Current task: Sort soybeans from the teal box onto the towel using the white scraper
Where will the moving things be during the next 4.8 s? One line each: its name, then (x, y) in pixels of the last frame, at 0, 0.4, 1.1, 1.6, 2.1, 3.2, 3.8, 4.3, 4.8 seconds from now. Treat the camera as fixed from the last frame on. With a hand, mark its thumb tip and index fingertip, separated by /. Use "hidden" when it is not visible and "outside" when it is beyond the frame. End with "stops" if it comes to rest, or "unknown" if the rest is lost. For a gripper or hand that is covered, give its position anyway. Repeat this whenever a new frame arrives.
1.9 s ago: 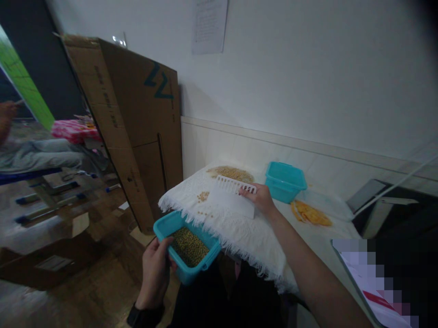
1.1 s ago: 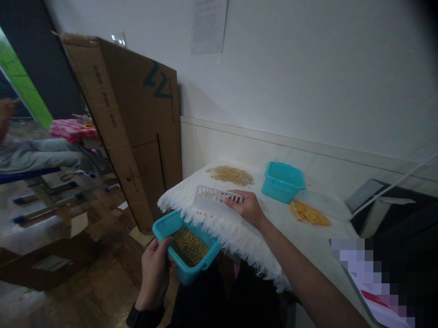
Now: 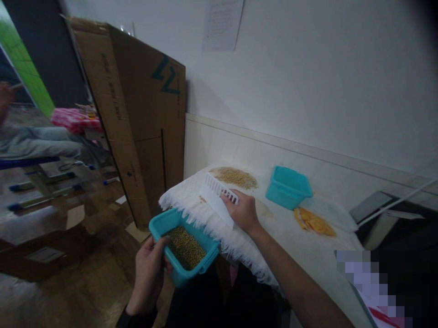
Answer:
teal box of green beans: (183, 246) (182, 246) (182, 245) (181, 244) (176, 241) stops
white slotted scraper: (218, 200) (218, 199) (221, 204) (219, 204) (214, 203) (202, 205) (221, 197) stops
left hand: (172, 236)/(166, 247) (170, 236)/(164, 247) (169, 235)/(165, 245) (168, 235)/(163, 245) (164, 231)/(158, 241) (163, 229)/(158, 239) (163, 232)/(156, 242) (165, 235)/(158, 244) (166, 235)/(157, 243)
right hand: (223, 195)/(221, 197) (222, 195)/(221, 198) (225, 202)/(223, 204) (224, 203)/(219, 203) (220, 202)/(216, 203) (209, 203)/(204, 202) (226, 192)/(224, 194) stops

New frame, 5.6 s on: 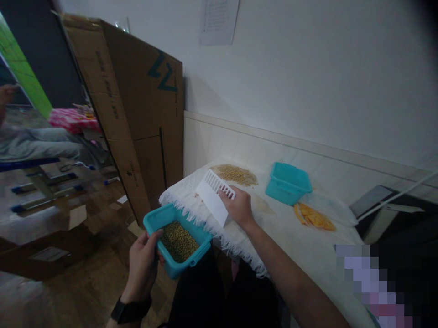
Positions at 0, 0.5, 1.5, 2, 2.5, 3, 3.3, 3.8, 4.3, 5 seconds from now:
teal box of green beans: (177, 241) (174, 239) (173, 231) (175, 238) (179, 241) (179, 241) (179, 241) (180, 241) (174, 237) (175, 232)
white slotted scraper: (216, 196) (212, 196) (194, 199) (233, 186) (219, 192) (217, 192) (215, 193) (213, 194) (210, 195) (207, 200)
left hand: (165, 231)/(158, 240) (161, 228)/(155, 239) (161, 220)/(155, 231) (162, 227)/(155, 239) (167, 229)/(160, 241) (167, 229)/(161, 241) (166, 229)/(160, 241) (167, 230)/(160, 242) (162, 227)/(155, 236) (161, 220)/(156, 231)
right hand: (220, 190)/(220, 195) (217, 192)/(217, 195) (200, 205)/(191, 201) (237, 181)/(238, 182) (226, 187)/(227, 186) (223, 188)/(224, 185) (221, 188)/(222, 186) (219, 189)/(220, 187) (215, 191)/(213, 187) (214, 202)/(209, 198)

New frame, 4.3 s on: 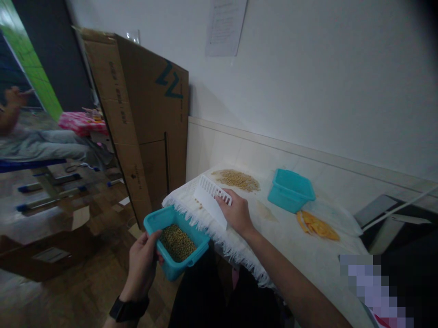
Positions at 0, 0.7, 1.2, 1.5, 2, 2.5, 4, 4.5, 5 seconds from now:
white slotted scraper: (213, 200) (210, 205) (212, 196) (211, 201) (223, 194) (216, 193) (198, 203) (231, 193) (230, 196)
right hand: (218, 197)/(216, 192) (217, 208)/(212, 203) (216, 197)/(213, 194) (218, 197)/(216, 195) (227, 189)/(226, 184) (220, 188)/(218, 185) (205, 208)/(199, 205) (235, 194)/(234, 191) (235, 196)/(235, 194)

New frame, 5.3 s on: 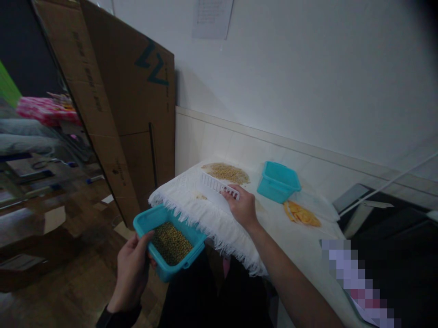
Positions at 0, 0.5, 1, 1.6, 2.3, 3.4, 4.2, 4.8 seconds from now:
white slotted scraper: (219, 193) (216, 195) (214, 197) (211, 199) (199, 210) (233, 192) (237, 193) (238, 194)
right hand: (224, 191)/(223, 190) (221, 193)/(222, 192) (220, 194)/(221, 193) (218, 196)/(217, 196) (209, 206)/(205, 206) (238, 188)/(240, 191) (244, 188)/(247, 190) (245, 188)/(249, 191)

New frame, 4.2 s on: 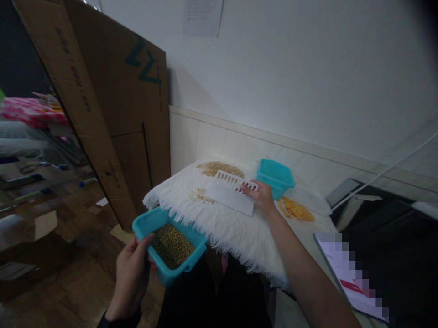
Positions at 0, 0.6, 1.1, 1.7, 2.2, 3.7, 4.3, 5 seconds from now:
teal box of green beans: (170, 244) (170, 244) (170, 244) (170, 244) (170, 244) (178, 248) stops
white slotted scraper: (232, 191) (233, 192) (233, 193) (233, 193) (231, 194) (235, 211) (234, 210) (217, 216)
left hand: (156, 233)/(149, 246) (156, 234)/(149, 246) (156, 234)/(150, 247) (156, 233)/(150, 246) (157, 233)/(150, 246) (164, 236)/(159, 249) stops
right hand: (239, 186)/(242, 188) (240, 186)/(243, 189) (241, 186)/(244, 189) (240, 187)/(243, 189) (238, 188)/(241, 191) (242, 207)/(243, 209) (240, 205)/(241, 207) (226, 210)/(226, 212)

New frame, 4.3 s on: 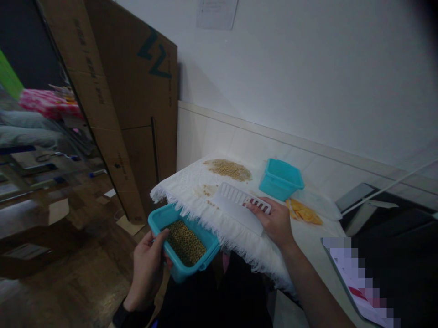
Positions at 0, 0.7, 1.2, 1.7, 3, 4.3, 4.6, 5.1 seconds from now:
teal box of green beans: (184, 241) (183, 241) (185, 241) (185, 242) (180, 238) (175, 237) stops
white slotted scraper: (241, 208) (224, 213) (231, 196) (230, 198) (219, 203) (219, 188) (217, 192) (214, 195)
left hand: (170, 229)/(165, 242) (171, 229)/(166, 242) (171, 229)/(166, 241) (170, 229)/(165, 242) (166, 226)/(161, 240) (163, 227)/(157, 239) stops
right hand: (248, 203)/(248, 205) (234, 207)/(233, 210) (237, 193)/(237, 195) (236, 195)/(236, 197) (227, 200)/(227, 202) (223, 183)/(223, 184) (221, 187)/(222, 189) (219, 190)/(220, 192)

